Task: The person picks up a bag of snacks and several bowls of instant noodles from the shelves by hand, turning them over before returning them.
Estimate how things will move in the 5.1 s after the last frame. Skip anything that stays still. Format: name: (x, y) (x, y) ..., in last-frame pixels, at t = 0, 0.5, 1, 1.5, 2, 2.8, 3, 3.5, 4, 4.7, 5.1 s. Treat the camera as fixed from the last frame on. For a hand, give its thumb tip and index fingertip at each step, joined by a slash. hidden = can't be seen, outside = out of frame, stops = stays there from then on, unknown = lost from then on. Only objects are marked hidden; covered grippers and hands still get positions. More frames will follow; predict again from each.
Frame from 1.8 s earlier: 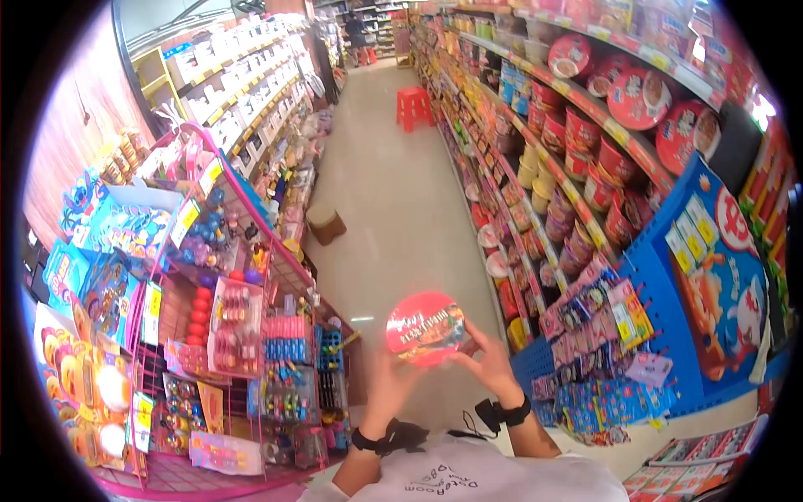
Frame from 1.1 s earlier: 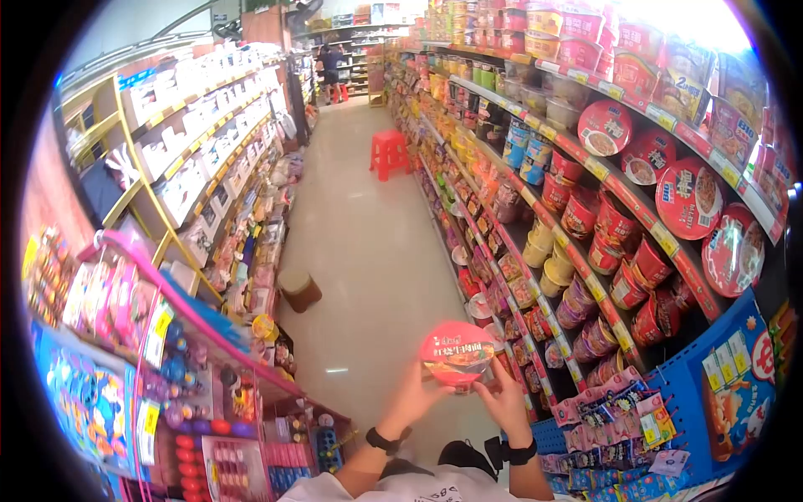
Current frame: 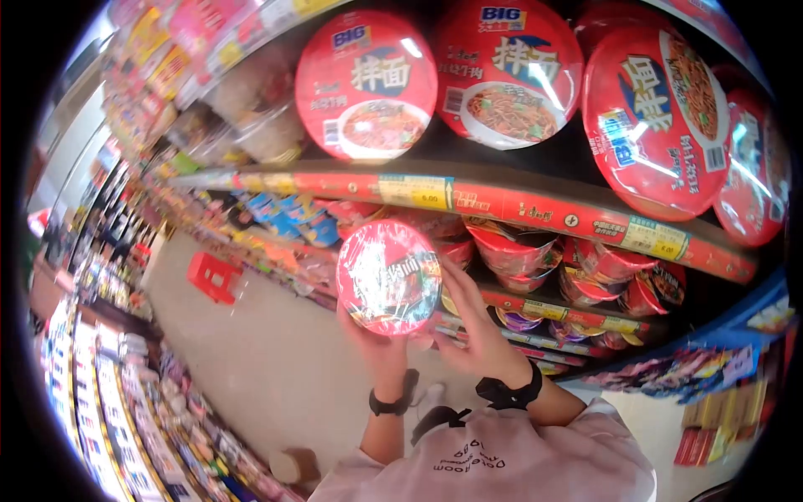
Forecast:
red instant noodle bowl: (389, 279) (374, 259) (375, 258) (617, 394) hidden hidden hidden hidden hidden hidden hidden
left hand: (407, 317)/(343, 294) (391, 300)/(326, 261) (384, 290)/(333, 259) (571, 393)/(524, 351) (686, 490)/(725, 450) unknown
right hand: (438, 336)/(440, 267) (380, 311)/(419, 260) (378, 328)/(425, 274) (633, 468)/(657, 400) unknown

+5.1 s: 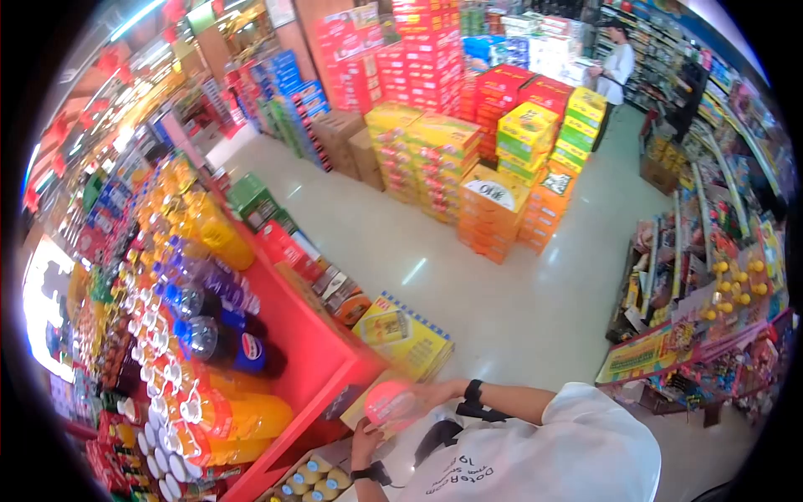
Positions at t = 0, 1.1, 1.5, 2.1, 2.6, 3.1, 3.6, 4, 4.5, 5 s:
red instant noodle bowl: (393, 407) (707, 419) (734, 452) hidden hidden hidden hidden hidden hidden hidden
left hand: (383, 432)/(371, 419) (686, 418)/(699, 398) (721, 452)/(737, 438) unknown
right hand: (419, 417)/(395, 399) (700, 441)/(715, 435) unknown

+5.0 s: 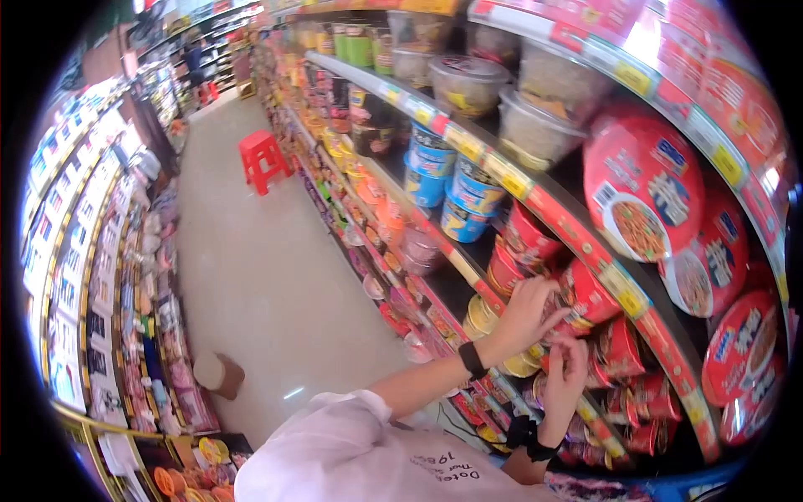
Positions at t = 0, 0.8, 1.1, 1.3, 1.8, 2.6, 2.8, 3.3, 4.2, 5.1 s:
red instant noodle bowl: (587, 292) (567, 283) (567, 283) (567, 283) (567, 283) hidden hidden hidden hidden hidden
black instant noodle bowl with yellow label: (370, 109) (370, 109) (370, 109) (370, 109) (372, 110) (320, 99) (301, 90) (241, 90) (223, 124) (231, 114)
left hand: (565, 307)/(555, 289) (305, 205)/(304, 201) (295, 170)/(290, 161) (312, 147)/(305, 133) (358, 120)/(351, 90) (299, 121)/(306, 94) (280, 112)/(289, 87) (227, 100)/(229, 95) (216, 127)/(220, 134) (229, 128)/(230, 133)
right hand: (554, 346)/(554, 341) (345, 213)/(344, 206) (347, 157)/(354, 142) (360, 139)/(370, 125) (367, 115)/(391, 105) (309, 119)/(331, 112) (293, 110)/(316, 106) (253, 90)/(262, 85) (231, 127)/(234, 128) (235, 111)/(235, 111)

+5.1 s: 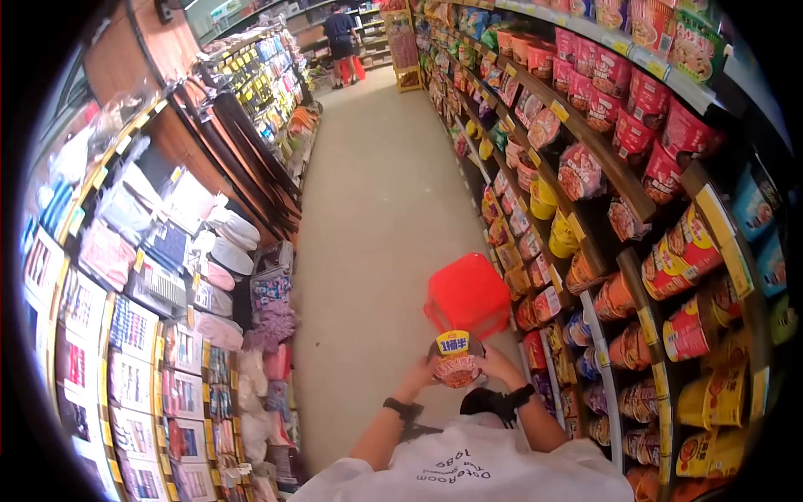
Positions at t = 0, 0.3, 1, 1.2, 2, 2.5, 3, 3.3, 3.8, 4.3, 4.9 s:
black instant noodle bowl with yellow label: (455, 358) (462, 321) (464, 295) (464, 299) (462, 290) (462, 282) stops
left hand: (437, 359)/(435, 356) (450, 309)/(447, 314) (457, 277)/(459, 270) (452, 282)/(458, 275) (459, 287)/(469, 286) (490, 408)/(503, 408) outside outside outside unknown
right hand: (471, 355)/(468, 342) (481, 309)/(481, 300) (475, 274)/(474, 274) (469, 279)/(471, 279) (468, 298)/(473, 294) (475, 483)/(482, 478) outside outside outside unknown

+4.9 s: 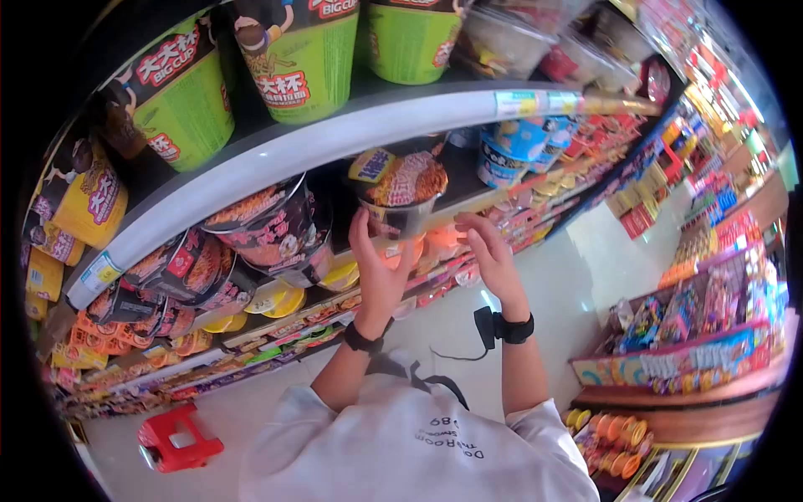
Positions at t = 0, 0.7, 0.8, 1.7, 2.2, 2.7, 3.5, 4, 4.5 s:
black instant noodle bowl with yellow label: (399, 186) (430, 224) (430, 244) (287, 467) (250, 496) outside outside (129, 486) (115, 468)
left hand: (405, 244)/(365, 209) (449, 268)/(400, 258) (445, 293)/(402, 282) (288, 488)/(285, 487) outside/(273, 500) outside outside (147, 489)/(154, 490) (135, 470)/(136, 468)
right hand: (471, 234)/(463, 218) (480, 206)/(461, 191) (480, 222)/(459, 207) (293, 443)/(294, 431) (246, 475)/(252, 469) (187, 483)/(192, 478) outside/(162, 499) (140, 473)/(144, 471) (127, 459)/(127, 457)

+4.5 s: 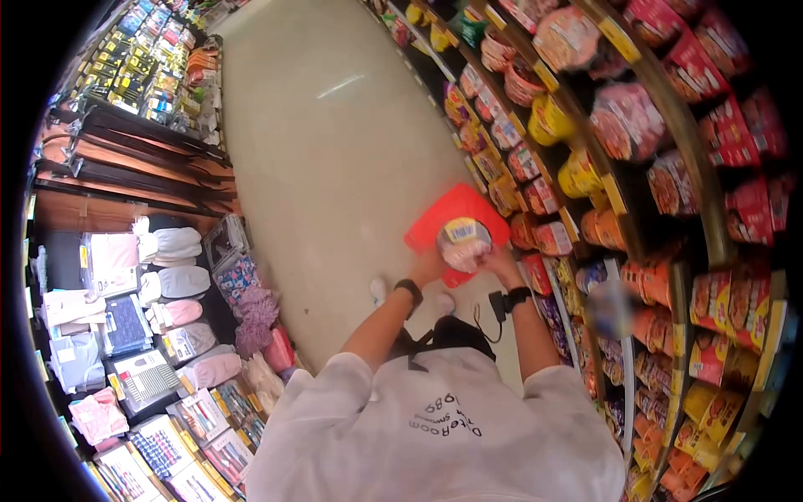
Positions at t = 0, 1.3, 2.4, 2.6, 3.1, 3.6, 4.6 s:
left hand: (452, 256)/(450, 248) (269, 221)/(277, 225) (239, 75)/(242, 79) (242, 55)/(245, 58) (254, 24)/(256, 27) outside (342, 20)/(347, 22)
right hand: (481, 254)/(478, 246) (304, 134)/(307, 139) (297, 18)/(300, 21) (294, 8)/(297, 13) outside outside (269, 78)/(277, 81)

